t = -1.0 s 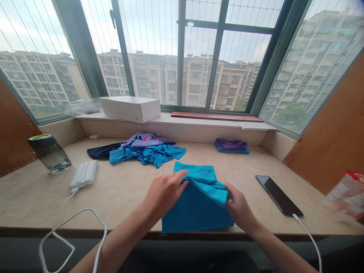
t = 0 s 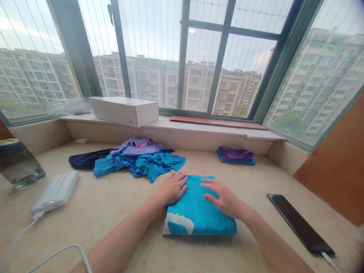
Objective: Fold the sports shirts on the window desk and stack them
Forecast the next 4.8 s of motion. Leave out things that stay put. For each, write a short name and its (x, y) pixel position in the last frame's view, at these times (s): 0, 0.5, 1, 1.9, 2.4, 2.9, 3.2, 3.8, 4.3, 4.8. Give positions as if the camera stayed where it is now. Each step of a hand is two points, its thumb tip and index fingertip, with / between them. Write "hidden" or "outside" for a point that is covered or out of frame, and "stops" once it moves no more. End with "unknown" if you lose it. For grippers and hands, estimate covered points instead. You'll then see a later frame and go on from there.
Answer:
turquoise shirt with white print: (199, 209) (201, 190) (198, 197) (198, 185) (205, 188) (202, 191) (198, 189) (202, 185) (193, 188) (199, 199)
left hand: (187, 187)/(189, 179) (177, 181)/(180, 179) (176, 179)/(180, 177) (188, 206)/(193, 193) (181, 192)/(187, 190) (181, 180)/(182, 178) (177, 176)/(173, 167) (193, 197)/(197, 183) (196, 203)/(201, 186) (188, 172)/(191, 172)
right hand: (206, 194)/(201, 183) (198, 210)/(190, 196) (199, 218)/(187, 210) (213, 203)/(204, 194) (217, 201)/(212, 184) (215, 183)/(212, 177) (213, 180)/(215, 172) (214, 189)/(211, 178) (204, 197)/(197, 192) (223, 182)/(205, 172)

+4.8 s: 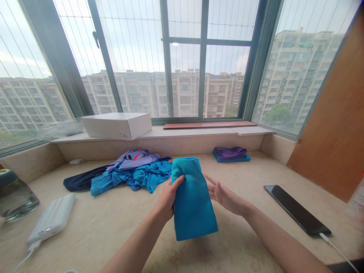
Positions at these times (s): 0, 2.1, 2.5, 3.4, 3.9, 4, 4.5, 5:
turquoise shirt with white print: (192, 199) (233, 151) stops
lavender shirt with neon print: (134, 159) (134, 159) (134, 159) (146, 165) (194, 172) (202, 170) (194, 175) (188, 177)
right hand: (218, 181)/(202, 174) (220, 158)/(222, 154) (199, 190)/(196, 181) (199, 199)/(198, 175) (222, 169)/(213, 165) (239, 163)/(228, 160) (220, 170)/(223, 161) (210, 178)/(209, 181)

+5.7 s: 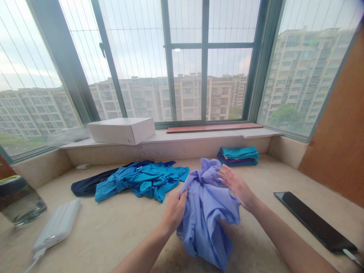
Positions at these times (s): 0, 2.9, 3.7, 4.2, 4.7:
lavender shirt with neon print: (208, 209) (212, 184) (211, 196) (208, 221) (207, 225)
left hand: (188, 189)/(189, 199) (197, 209)/(199, 189) (182, 188)/(184, 193) (208, 214)/(213, 215) (191, 205)/(190, 192)

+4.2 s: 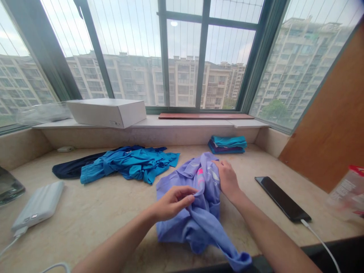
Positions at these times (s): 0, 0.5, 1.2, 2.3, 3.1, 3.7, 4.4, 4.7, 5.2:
lavender shirt with neon print: (193, 201) (192, 204) (186, 214) (184, 217) (187, 215) (189, 213) (184, 210) (194, 208) (192, 204)
crumpled blue shirt: (131, 165) (131, 165) (131, 165) (131, 165) (131, 165) (131, 165) (110, 161) (108, 163) (108, 163)
left hand: (194, 194)/(198, 195) (179, 187)/(178, 176) (173, 179)/(176, 172) (173, 184)/(175, 175) (172, 182)/(172, 172) (165, 175)/(163, 168) (147, 168)/(144, 165) (165, 181)/(162, 171) (165, 180)/(162, 173)
right hand: (216, 169)/(210, 163) (211, 171)/(207, 162) (193, 198)/(178, 198) (189, 188)/(181, 183) (216, 164)/(213, 164) (205, 180)/(206, 170) (200, 174)/(200, 166) (214, 171)/(210, 163) (189, 183)/(186, 174)

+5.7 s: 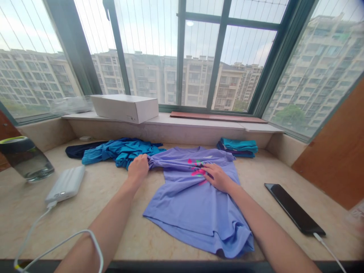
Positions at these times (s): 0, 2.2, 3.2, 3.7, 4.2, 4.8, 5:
lavender shirt with neon print: (199, 196) hidden (187, 202) (189, 204) (191, 202) (195, 207) (196, 207)

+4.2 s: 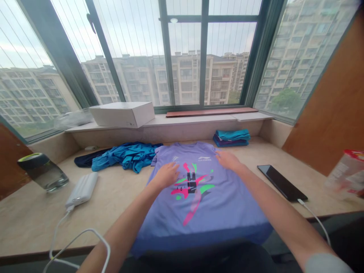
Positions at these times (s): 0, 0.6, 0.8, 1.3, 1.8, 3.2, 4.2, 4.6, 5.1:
left hand: (178, 174)/(179, 169) (179, 167)/(177, 161) (179, 167)/(177, 161) unknown
right hand: (216, 159)/(215, 156) (231, 151)/(232, 151) (240, 151)/(243, 151) (213, 155)/(209, 152) (215, 153)/(214, 156) (198, 152)/(200, 151) (198, 161)/(197, 153) (204, 155)/(203, 158) (215, 147)/(214, 146)

